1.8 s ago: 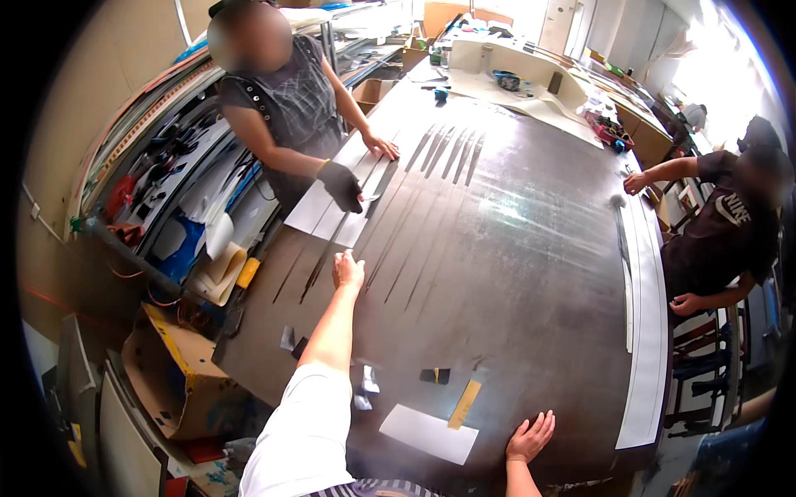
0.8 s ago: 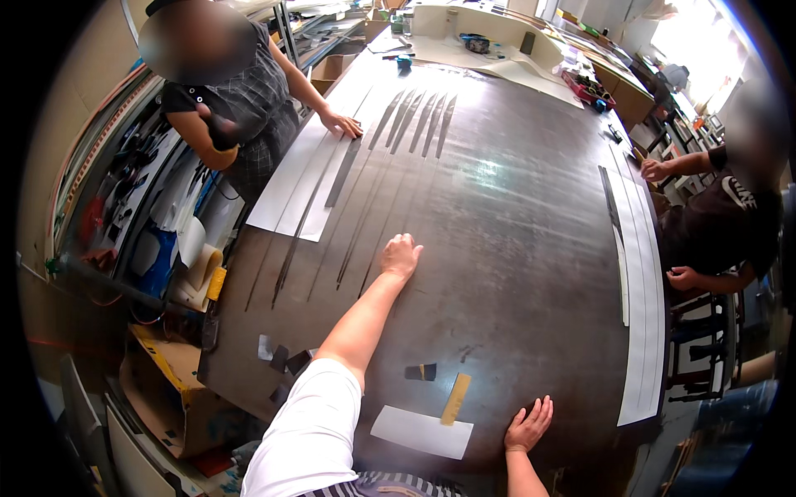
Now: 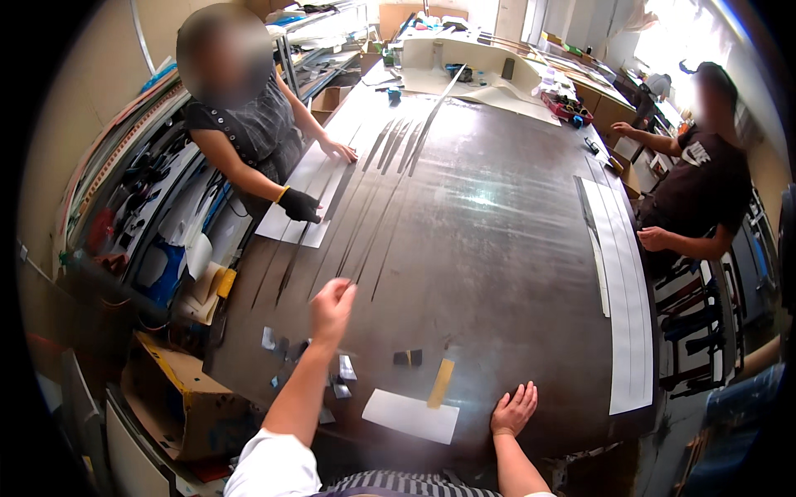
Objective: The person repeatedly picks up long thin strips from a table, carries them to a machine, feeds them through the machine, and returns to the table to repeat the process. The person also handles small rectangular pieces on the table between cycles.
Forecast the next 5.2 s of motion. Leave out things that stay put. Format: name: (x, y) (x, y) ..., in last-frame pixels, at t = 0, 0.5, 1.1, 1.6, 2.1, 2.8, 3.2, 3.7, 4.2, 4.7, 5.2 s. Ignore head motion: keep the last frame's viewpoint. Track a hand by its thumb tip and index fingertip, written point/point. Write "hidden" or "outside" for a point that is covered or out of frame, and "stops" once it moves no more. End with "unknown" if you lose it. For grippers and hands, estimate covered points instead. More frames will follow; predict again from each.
thin rod with dark tapered strip: (410, 174) (205, 431) hidden hidden hidden hidden hidden hidden hidden hidden hidden
left hand: (352, 288)/(348, 285) outside unknown
right hand: (508, 396)/(523, 386) (526, 365)/(531, 361) outside outside unknown

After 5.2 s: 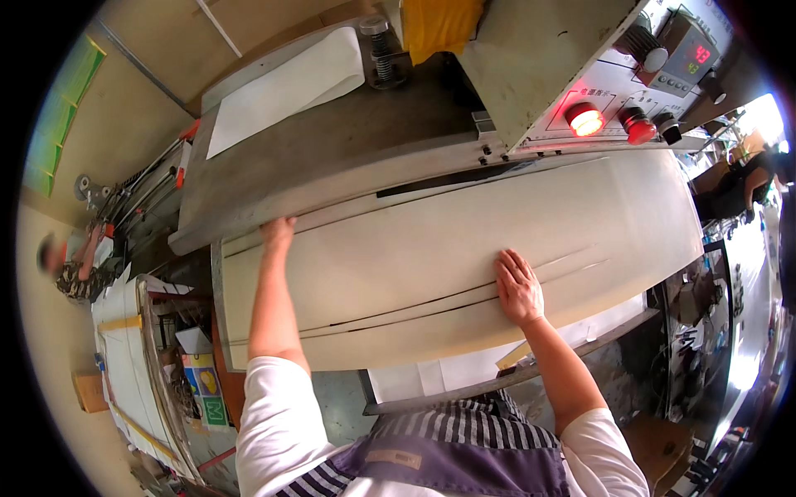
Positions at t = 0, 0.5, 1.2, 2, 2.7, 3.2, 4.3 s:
thin rod with dark tapered strip: (379, 194) (378, 196) (403, 198) (395, 194) stops
thin dark wrapped rod: (398, 205) (398, 205) (398, 205) (398, 205) (408, 201) (461, 231) (596, 362)
left hand: (293, 218)/(282, 212) (278, 222)/(272, 214) (292, 221)/(295, 219) (294, 219)/(282, 211) (397, 225)/(385, 195) (390, 258)/(387, 232) (440, 483)/(448, 478)
right hand: (500, 279)/(498, 263) (501, 280)/(500, 265) (500, 282)/(499, 266) (505, 281)/(501, 264) (501, 281)/(497, 263) (489, 280)/(490, 263) (659, 128)/(681, 91)

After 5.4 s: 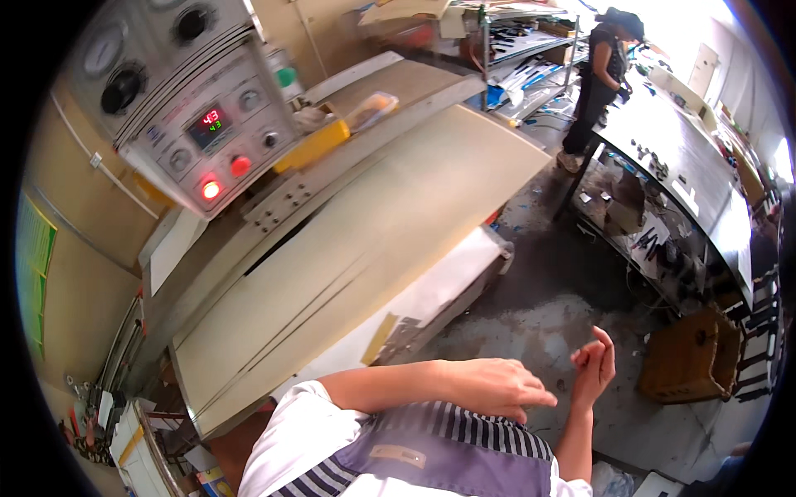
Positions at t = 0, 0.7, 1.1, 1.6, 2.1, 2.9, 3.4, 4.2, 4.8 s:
thin dark wrapped rod: hidden (730, 255) (716, 233) (707, 224) (712, 204) (719, 195) (719, 195) (719, 195) (712, 211)
small black patch with pale backing: hidden hidden hidden (663, 177) (665, 173) (706, 209) (711, 213) (710, 223) (699, 230)
left hand: (524, 415)/(556, 389) (530, 313)/(530, 307) (572, 252)/(569, 249) (658, 244)/(656, 242) (667, 177)/(662, 171) (704, 206)/(703, 206) (711, 211)/(712, 206) (708, 218)/(707, 220) (699, 227)/(695, 228)
right hand: (593, 343)/(587, 329) (681, 345)/(675, 342) (684, 325)/(680, 325) (691, 288)/(688, 290) (708, 257)/(713, 256) (706, 211)/(707, 209) (711, 220)/(711, 219) (710, 222)/(708, 224) (706, 269)/(706, 270)

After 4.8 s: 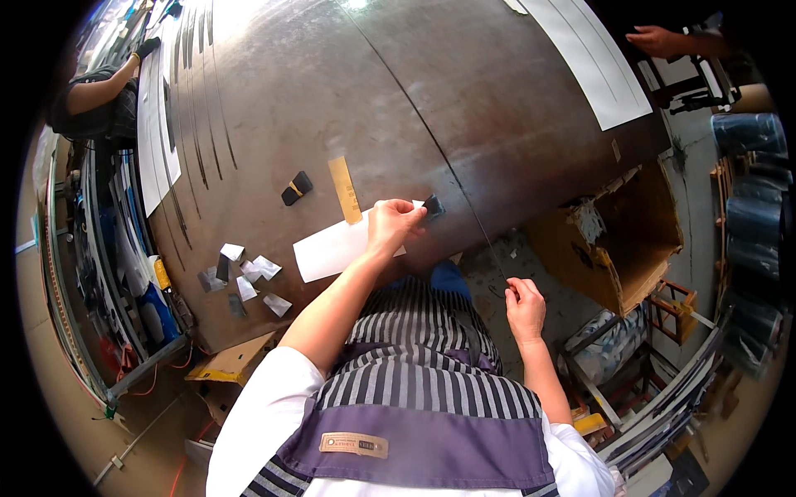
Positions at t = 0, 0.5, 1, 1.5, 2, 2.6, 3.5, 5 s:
thin dark wrapped rod: (420, 118) (399, 100) (399, 100) (399, 100) (374, 74) (373, 69) (375, 72) (399, 93)
small black patch with pale backing: (430, 207) (439, 184) (442, 186) (442, 186) (442, 190) hidden hidden (433, 185)
left hand: (424, 209)/(418, 213) (433, 185)/(429, 188) (436, 186)/(431, 190) (438, 187)/(433, 191) (441, 196)/(434, 194) (441, 211)/(445, 204) (440, 208)/(448, 197) (444, 167)/(435, 156)
right hand: (507, 290)/(511, 278) (494, 269)/(509, 244) (492, 257)/(503, 233) (454, 140)/(474, 125) (449, 144)/(472, 121) (451, 148)/(472, 125) (451, 146)/(472, 123) (494, 257)/(490, 238)

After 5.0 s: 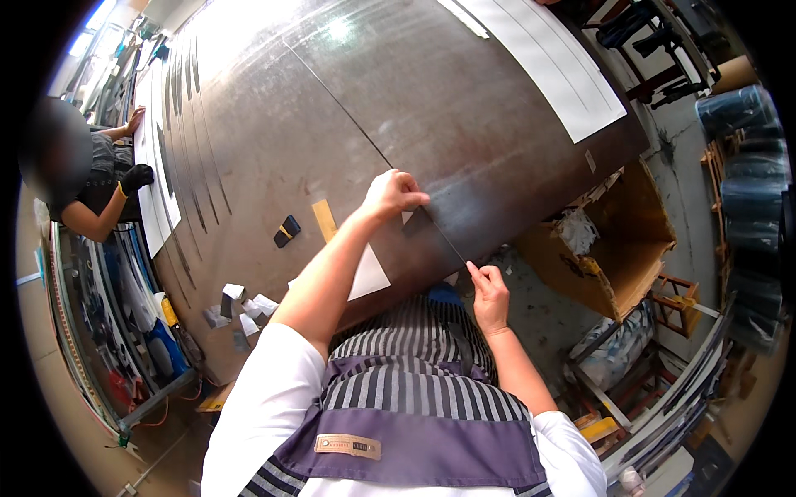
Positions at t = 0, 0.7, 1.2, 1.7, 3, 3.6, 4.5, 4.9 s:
thin dark wrapped rod: (367, 137) (379, 168) (384, 161) (384, 156) (407, 148) (402, 148) (327, 89) (330, 93)
small black patch with pale backing: (412, 217) (450, 216) (450, 216) (430, 193) (339, 202) stops
left hand: (420, 199)/(411, 190) (407, 242)/(415, 211) (419, 235)/(424, 201) (424, 198)/(432, 189) (459, 254)/(465, 207) (470, 245)/(477, 203) (273, 191)/(231, 152) (286, 292)/(274, 275)
right hand: (476, 280)/(470, 263) (487, 293)/(477, 277) (485, 284)/(484, 272) (489, 285)/(483, 273) (502, 274)/(496, 261) (522, 302)/(521, 291) (469, 171)/(471, 155) (473, 177)/(468, 160)

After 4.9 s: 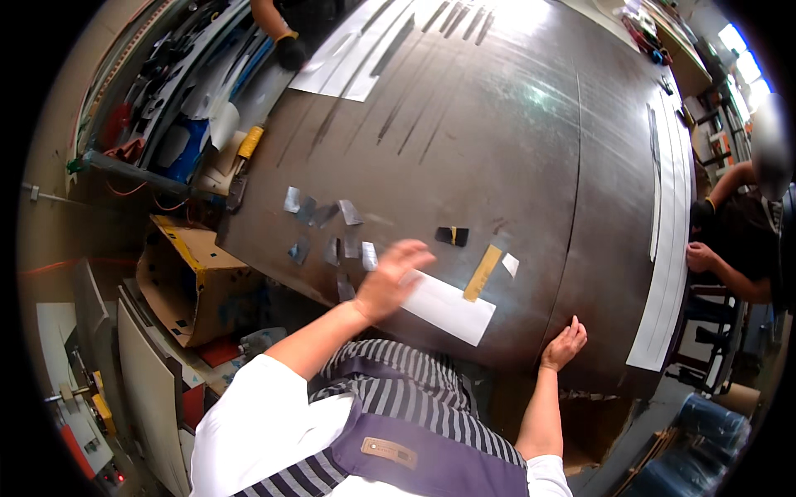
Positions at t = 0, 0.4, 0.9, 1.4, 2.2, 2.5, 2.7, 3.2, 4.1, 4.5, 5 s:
thin rod with dark tapered strip: (478, 45) (478, 45) (478, 45) (474, 44) (452, 78) (209, 270) (142, 389) hidden outside (154, 484) (148, 449)
bunch of small gray-black patches: (330, 234) (343, 238) (385, 262) (386, 250) (386, 250) (386, 250) (386, 250) hidden hidden hidden hidden
left hand: (417, 277)/(428, 258) (325, 204)/(308, 190) (406, 246)/(403, 226) (441, 136)/(430, 121) (328, 244)/(325, 241) (211, 417)/(206, 419) (203, 472)/(200, 474) outside outside outside (164, 472)/(164, 471)
right hand: (569, 327)/(577, 316) (572, 325)/(580, 313) (570, 325)/(578, 314) (566, 329)/(575, 318) (568, 317)/(575, 309) (566, 298)/(575, 288) (471, 328)/(476, 312) (254, 460)/(244, 457) (180, 465)/(174, 463) stops

